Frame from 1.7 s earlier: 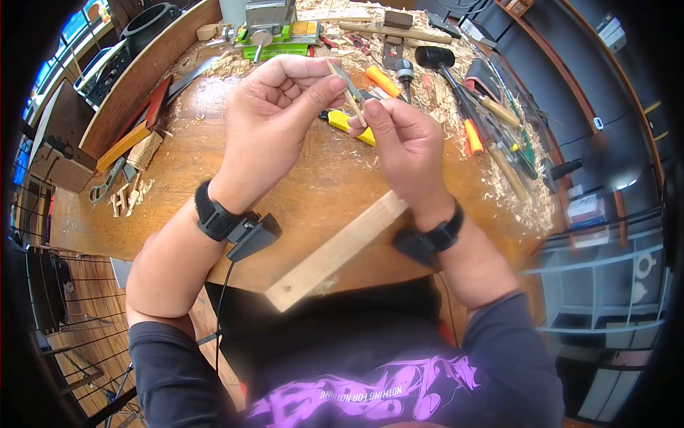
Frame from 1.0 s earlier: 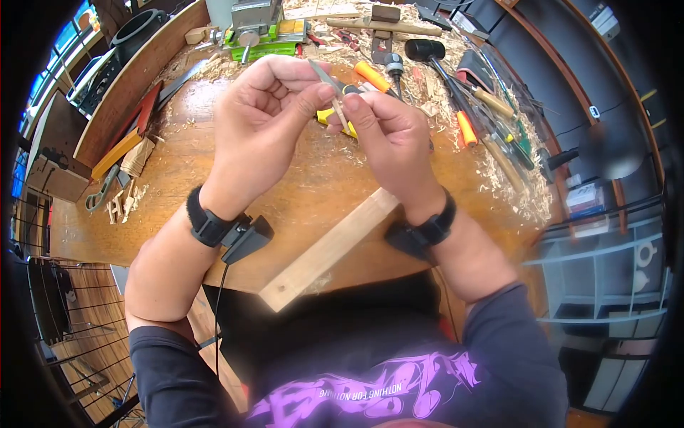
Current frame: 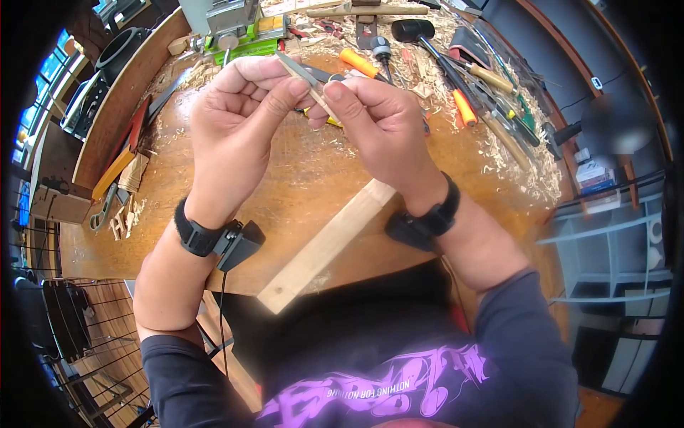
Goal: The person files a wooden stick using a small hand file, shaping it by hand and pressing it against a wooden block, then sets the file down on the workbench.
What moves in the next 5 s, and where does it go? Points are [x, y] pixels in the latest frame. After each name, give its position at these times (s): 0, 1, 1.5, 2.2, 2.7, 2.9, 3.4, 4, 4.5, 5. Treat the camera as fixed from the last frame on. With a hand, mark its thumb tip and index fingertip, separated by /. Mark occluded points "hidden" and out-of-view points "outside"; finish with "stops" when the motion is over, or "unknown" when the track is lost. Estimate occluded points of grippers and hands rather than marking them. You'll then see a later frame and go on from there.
small red-handled metal file: [320, 86] [318, 89] [318, 89] [345, 85] [357, 90] [352, 89] [358, 95] [363, 93] [360, 95] [355, 100]
thin wooden stick: [313, 94] [308, 92] [310, 96] [298, 83] [311, 82] [298, 82] [307, 81] [310, 78] [309, 81] [303, 76]
left hand: [292, 91]/[290, 72] [288, 84]/[285, 62] [290, 86]/[286, 63] [290, 80]/[287, 63] [286, 66]/[291, 66] [316, 93]/[313, 95] [237, 53]/[253, 53] [302, 86]/[318, 82] [304, 87]/[320, 85] [299, 85]/[311, 69]
right hand: [327, 93]/[315, 108] [324, 95]/[316, 108] [321, 96]/[318, 109] [322, 106]/[329, 111] [327, 101]/[333, 108] [323, 106]/[328, 110] [321, 105]/[326, 109] [324, 103]/[333, 112] [319, 108]/[336, 118] [316, 112]/[332, 123]

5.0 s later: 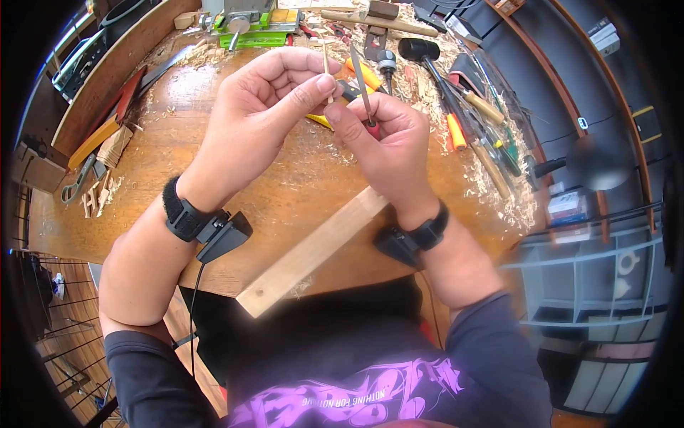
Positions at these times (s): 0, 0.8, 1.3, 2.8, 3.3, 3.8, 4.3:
small red-handled metal file: [369, 109] [371, 92] [366, 90] [368, 79] [364, 94] [352, 97] [334, 97]
thin wooden stick: [327, 75] [306, 66] [310, 71] [306, 69] [299, 89] [310, 65] [290, 43]
left hand: [323, 82]/[335, 69] [308, 65]/[327, 54] [315, 71]/[332, 63] [316, 76]/[329, 67] [316, 94]/[317, 90] [319, 76]/[333, 82] [287, 49]/[306, 44]
right hand: [330, 114]/[340, 127] [365, 87]/[369, 87] [364, 89]/[366, 86] [371, 83]/[368, 80] [352, 98]/[352, 96] [339, 103]/[335, 107] [338, 100]/[328, 116]

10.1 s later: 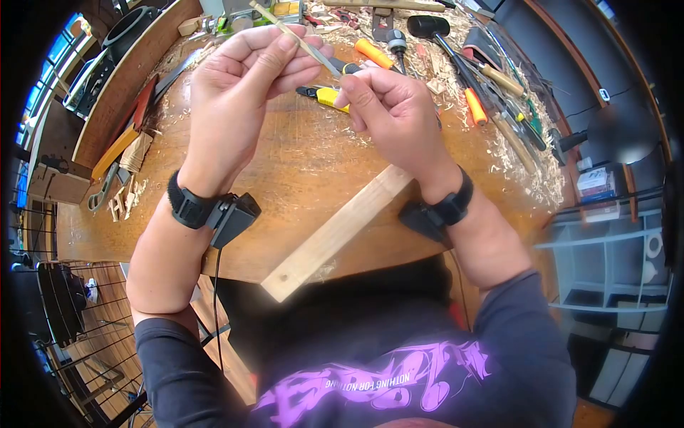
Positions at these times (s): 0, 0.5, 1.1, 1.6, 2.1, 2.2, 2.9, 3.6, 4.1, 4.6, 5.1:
small red-handled metal file: [343, 78] [343, 79] [344, 85] [378, 85] [387, 72] [392, 66] [425, 50] [412, 66] [411, 70] [405, 64] [395, 49]
thin wooden stick: [284, 30] [290, 34] [277, 26] [298, 41] [313, 52] [308, 51] [321, 55] [350, 74] [357, 81] [344, 72] [288, 34]
left hand: [284, 41]/[301, 31] [295, 46]/[313, 39] [277, 31]/[293, 23] [297, 47]/[311, 39] [296, 49]/[306, 49] [288, 46]/[299, 46] [303, 59]/[312, 57] [327, 83]/[334, 83] [343, 90]/[351, 88] [338, 84]/[347, 77] [287, 40]/[288, 22]
right hand: [341, 83]/[340, 104] [342, 84]/[341, 105] [343, 91]/[343, 108] [341, 89]/[349, 78] [360, 71]/[359, 69] [367, 66]/[365, 63] [391, 51]/[385, 53] [377, 64]/[371, 59] [375, 66]/[368, 62] [370, 65]/[363, 62] [401, 47]/[365, 64]

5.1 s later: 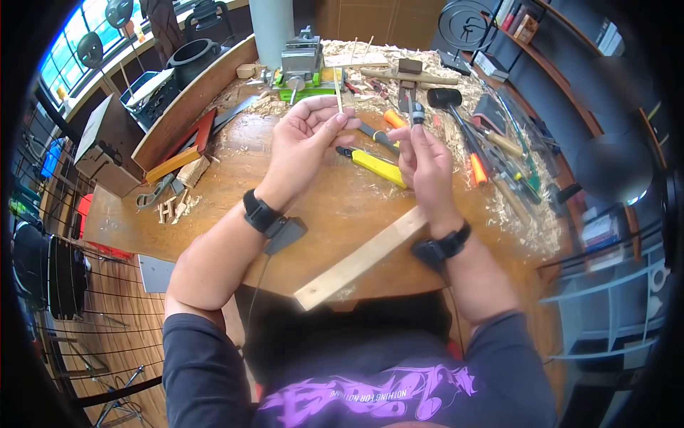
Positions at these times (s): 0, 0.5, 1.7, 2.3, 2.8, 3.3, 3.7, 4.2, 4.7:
small red-handled metal file: [413, 128] [410, 128] [399, 132] [397, 132] [393, 137] [385, 141] [383, 143] [386, 142] [394, 141]
thin wooden stick: [340, 109] [342, 112] [352, 118] [357, 123] [369, 137] [365, 138] [360, 138] [362, 141] [365, 146]
left hand: [340, 115]/[340, 99] [344, 121]/[342, 102] [351, 130]/[354, 106] [355, 135]/[361, 109] [368, 153]/[369, 110] [367, 146]/[369, 109] [364, 142]/[368, 111] [365, 146]/[371, 112] [367, 152]/[372, 118]
right hand: [416, 127]/[391, 138] [413, 129]/[390, 139] [400, 136]/[384, 143] [400, 137]/[383, 145] [397, 140]/[382, 147] [386, 147]/[375, 149] [383, 149]/[373, 152] [387, 148]/[376, 149] [393, 145]/[382, 142]

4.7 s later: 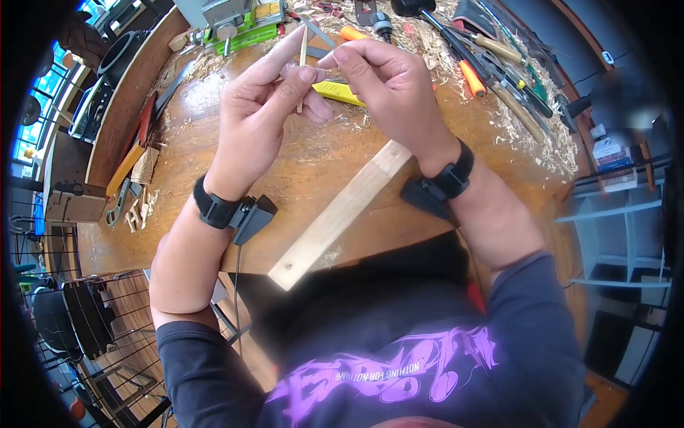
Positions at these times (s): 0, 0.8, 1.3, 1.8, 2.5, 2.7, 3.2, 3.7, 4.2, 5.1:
small red-handled metal file: [340, 51] [324, 66] [330, 61] [345, 54] [346, 51] [352, 45] [343, 53] stops
thin wooden stick: [301, 70] [292, 64] [278, 67] [276, 71] [280, 68] [287, 62] [284, 69] [280, 71] [288, 71] [276, 74]
left hand: [304, 76]/[304, 33] [296, 65]/[307, 47] [284, 62]/[297, 51] [296, 66]/[299, 58] [293, 62]/[310, 49] [293, 59]/[314, 44] [289, 57]/[316, 48] [285, 59]/[310, 41] [292, 67]/[318, 42] [300, 73]/[305, 59]
right hand: [337, 57]/[326, 58] [326, 72]/[325, 77] [331, 65]/[334, 68] [341, 54]/[350, 62] [342, 54]/[353, 61] [347, 46]/[351, 55] [340, 55]/[348, 56] [341, 53]/[355, 48] [339, 58]/[355, 48] [341, 57]/[351, 45]

